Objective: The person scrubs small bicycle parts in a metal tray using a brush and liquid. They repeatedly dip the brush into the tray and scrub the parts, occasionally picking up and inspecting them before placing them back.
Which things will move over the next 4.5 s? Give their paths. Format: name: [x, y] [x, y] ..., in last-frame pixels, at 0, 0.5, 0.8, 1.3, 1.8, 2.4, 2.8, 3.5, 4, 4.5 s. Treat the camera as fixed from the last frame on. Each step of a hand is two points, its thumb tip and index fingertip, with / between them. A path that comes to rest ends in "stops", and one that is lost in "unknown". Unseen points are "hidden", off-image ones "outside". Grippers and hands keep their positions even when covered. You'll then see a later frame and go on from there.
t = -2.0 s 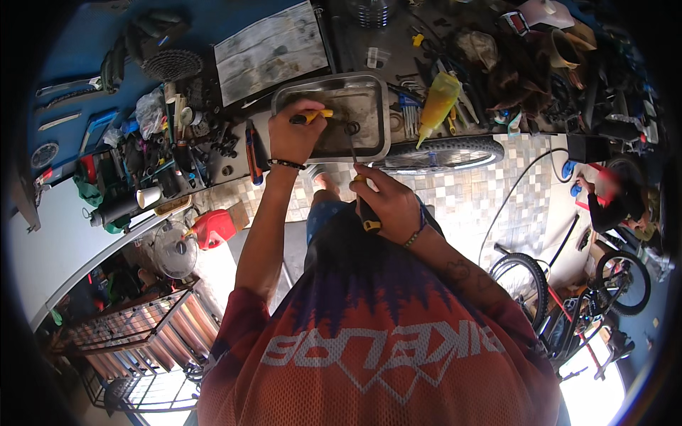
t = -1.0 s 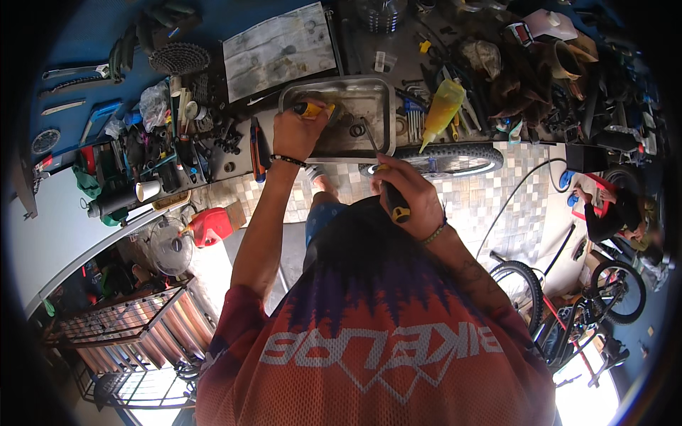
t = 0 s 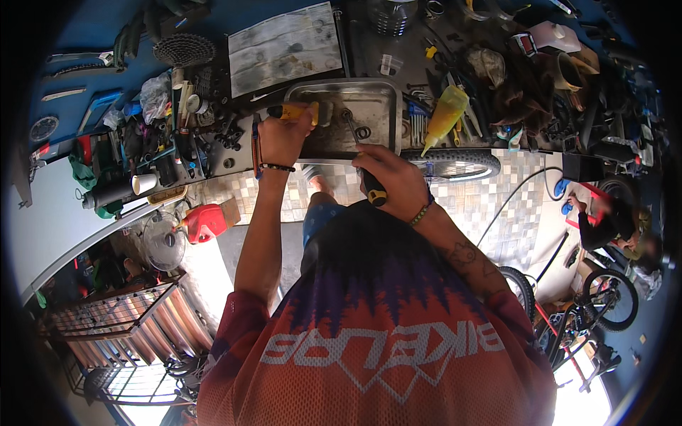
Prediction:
yellow and black paintbrush: [304, 113] [330, 112] [325, 111] [321, 118] [324, 117] [328, 121] [322, 112] [330, 108] [331, 109] [339, 115]
black and yellow screwdriver: [363, 163] [377, 175] [375, 180] [374, 180] [373, 176] [372, 175] [370, 176] [366, 176] stops
left hand: [311, 110]/[310, 109] [338, 113]/[332, 109] [334, 117]/[331, 111] [328, 122]/[330, 109] [330, 122]/[332, 107] [333, 122]/[335, 113] [328, 112]/[325, 107] [336, 107]/[332, 101] [335, 108]/[333, 102] [341, 113]/[339, 106]
right hand: [366, 185]/[357, 163] [379, 195]/[371, 178] [378, 204]/[369, 186] [377, 199]/[370, 184] [378, 197]/[371, 182] [377, 198]/[368, 181] [374, 199]/[366, 182] [371, 205]/[362, 182] [368, 208]/[360, 185] [365, 209]/[357, 182]

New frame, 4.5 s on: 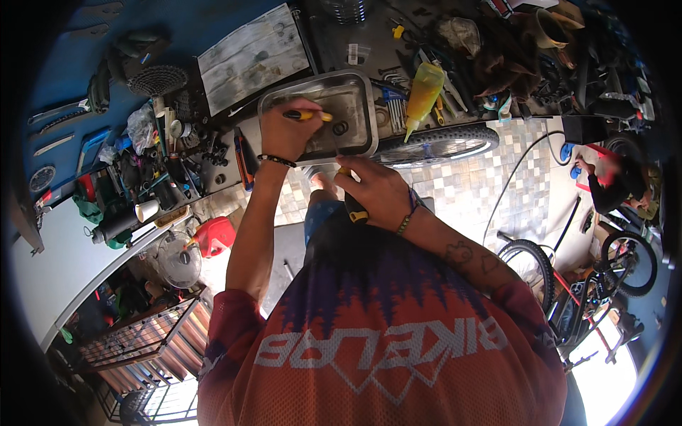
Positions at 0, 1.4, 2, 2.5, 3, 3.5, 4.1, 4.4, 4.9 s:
yellow and black paintbrush: [313, 115] [297, 122] [300, 132] [290, 122] [283, 131] [305, 122] [301, 121] [295, 121] [316, 125]
black and yellow screwdriver: [345, 174] [343, 175] [343, 175] [344, 173] [383, 133] [371, 166] [362, 175] [361, 180] [355, 179]
left hand: [314, 112]/[312, 106] [304, 115]/[300, 116] [310, 124]/[309, 124] [300, 114]/[295, 110] [296, 118]/[297, 117] [317, 125]/[310, 116] [314, 122]/[306, 116] [303, 121]/[300, 113] [322, 124]/[321, 115]
right hand: [355, 205]/[339, 180] [356, 206]/[336, 181] [354, 206]/[337, 183] [356, 203]/[336, 181] [394, 153]/[378, 141] [377, 188]/[366, 171] [369, 198]/[359, 184] [367, 198]/[357, 187] [364, 198]/[351, 185]

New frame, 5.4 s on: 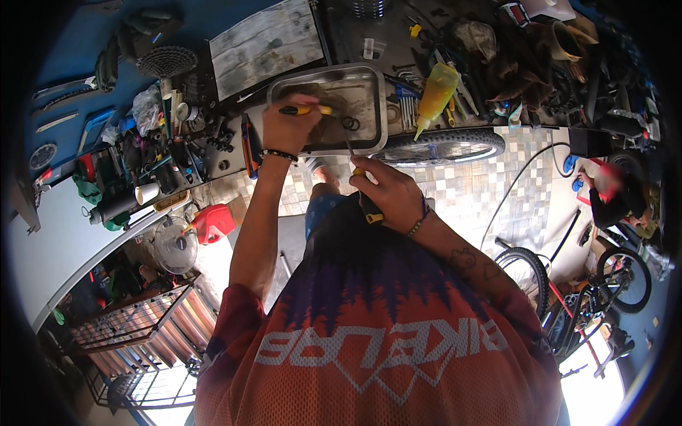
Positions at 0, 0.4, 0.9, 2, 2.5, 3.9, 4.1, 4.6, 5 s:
yellow and black paintbrush: [312, 110] [317, 112] [309, 108] [304, 111] [302, 113] [299, 114] [313, 110] [318, 104] [322, 121]
black and yellow screwdriver: [359, 174] [358, 173] [358, 172] [356, 173] [359, 172] [358, 165] [360, 160] [375, 163] [387, 177]
left hand: [317, 108]/[314, 99] [321, 111]/[319, 103] [314, 106]/[311, 97] [310, 109]/[305, 108] [309, 107]/[306, 106] [307, 108]/[304, 108] [320, 110]/[313, 105] [329, 103]/[320, 100] [333, 117]/[326, 118]
right hand: [367, 196]/[355, 181] [366, 197]/[353, 181] [366, 195]/[353, 180] [365, 197]/[352, 180] [366, 196]/[353, 180] [370, 194]/[352, 170] [368, 190]/[353, 168] [379, 191]/[367, 168] [390, 198]/[382, 182]

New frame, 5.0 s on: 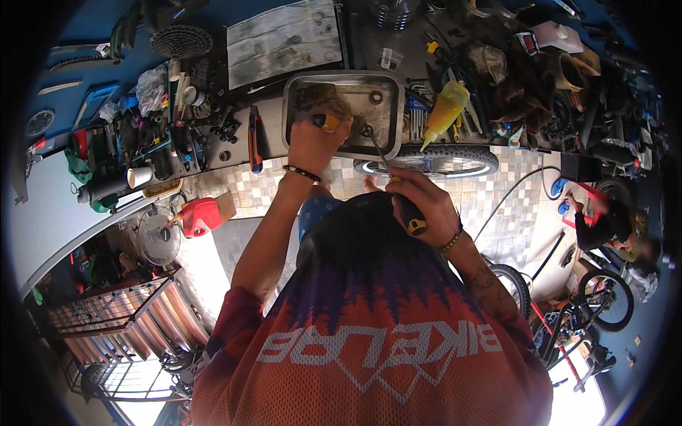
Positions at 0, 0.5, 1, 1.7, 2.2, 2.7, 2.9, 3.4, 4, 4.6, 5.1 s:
yellow and black paintbrush: [334, 122] [318, 111] [332, 114] [322, 128] [318, 129] [321, 114] [315, 110] [324, 113] [323, 116] [326, 119] [312, 114]
black and yellow screwdriver: [395, 183] [378, 171] [382, 179] [373, 177] [373, 177] [374, 176] [372, 175] stops
small dark metal ring: [368, 131] [365, 101] stops
small dark metal ring: [363, 129] [356, 124] [352, 123] [352, 123] [355, 122] [353, 123] [351, 122] [351, 122] hidden hidden [351, 121]
left hand: [346, 119]/[338, 120] [332, 109]/[325, 107] [344, 115]/[332, 112] [330, 125]/[330, 113] [329, 134]/[333, 121] [331, 122]/[333, 111] [326, 116]/[327, 108] [336, 114]/[330, 110] [333, 114]/[327, 113] stops
right hand: [396, 204]/[391, 187] [377, 196]/[373, 176] [386, 200]/[375, 184] [375, 198]/[368, 181] [373, 199]/[368, 185] [372, 203]/[364, 179] [372, 199]/[366, 183] [367, 200]/[362, 184] stops

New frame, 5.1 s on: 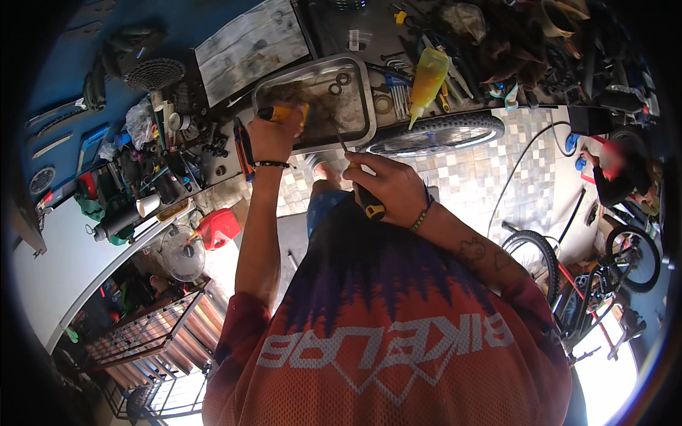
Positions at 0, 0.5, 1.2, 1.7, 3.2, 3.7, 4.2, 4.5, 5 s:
yellow and black paintbrush: [291, 114] [291, 121] [299, 112] [302, 110] [279, 112] [311, 108] [307, 114] stops
black and yellow screwdriver: [355, 167] [367, 145] [367, 156] [360, 163] [350, 149] [356, 159] [362, 148] [365, 155] [364, 148]
small dark metal ring: [326, 114] [329, 111] [324, 111] [326, 111] [322, 106] [328, 108] [337, 105] [332, 105] [338, 103]
left hand: [307, 109]/[302, 109] [304, 112]/[298, 119] [312, 108]/[304, 111] [316, 112]/[312, 104] [289, 106]/[288, 111] [320, 113]/[315, 103] [315, 115]/[311, 110] stops
right hand: [360, 194]/[348, 177] [384, 175]/[359, 152] [378, 181]/[361, 163] [370, 186]/[357, 172] [361, 174]/[346, 158] [364, 186]/[352, 170] [368, 174]/[354, 156] [374, 187]/[357, 163] [372, 183]/[356, 156]

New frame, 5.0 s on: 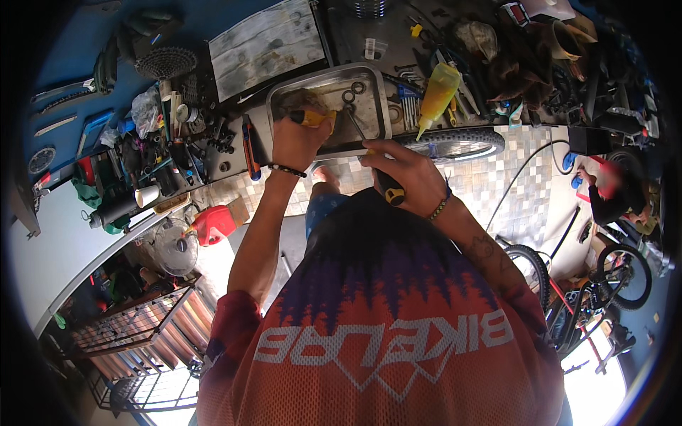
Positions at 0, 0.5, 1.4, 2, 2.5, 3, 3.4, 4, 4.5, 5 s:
yellow and black paintbrush: [319, 119] [326, 110] [293, 120] [269, 158] [303, 145] [299, 144] [300, 126] [336, 119] [314, 114] [321, 115]
black and yellow screwdriver: [373, 155] [372, 162] [369, 157] [322, 131] [241, 104] [293, 107] [368, 140] [376, 173] [378, 160] [374, 169]
small dark metal ring: [348, 97] [348, 97] [348, 97] [348, 97] [348, 97] [349, 95] [349, 94] [356, 116] [353, 111] [339, 117]
small dark metal ring: [350, 109] [345, 112] [335, 111] [266, 97] [223, 92] stops
left hand: [326, 119]/[321, 114] [328, 112]/[325, 104] [301, 118]/[301, 111] [277, 153]/[274, 143] [310, 149]/[305, 141] [307, 143]/[302, 137] [307, 128]/[303, 134] [335, 121]/[331, 110] [321, 123]/[317, 116] [328, 120]/[322, 110]
right hand: [378, 190]/[365, 163] [382, 188]/[368, 172] [377, 178]/[362, 166] [328, 144]/[313, 140] [245, 108]/[232, 104] [303, 122]/[288, 112] [372, 158]/[361, 145] [377, 193]/[370, 179] [377, 186]/[371, 166] [377, 193]/[369, 176]

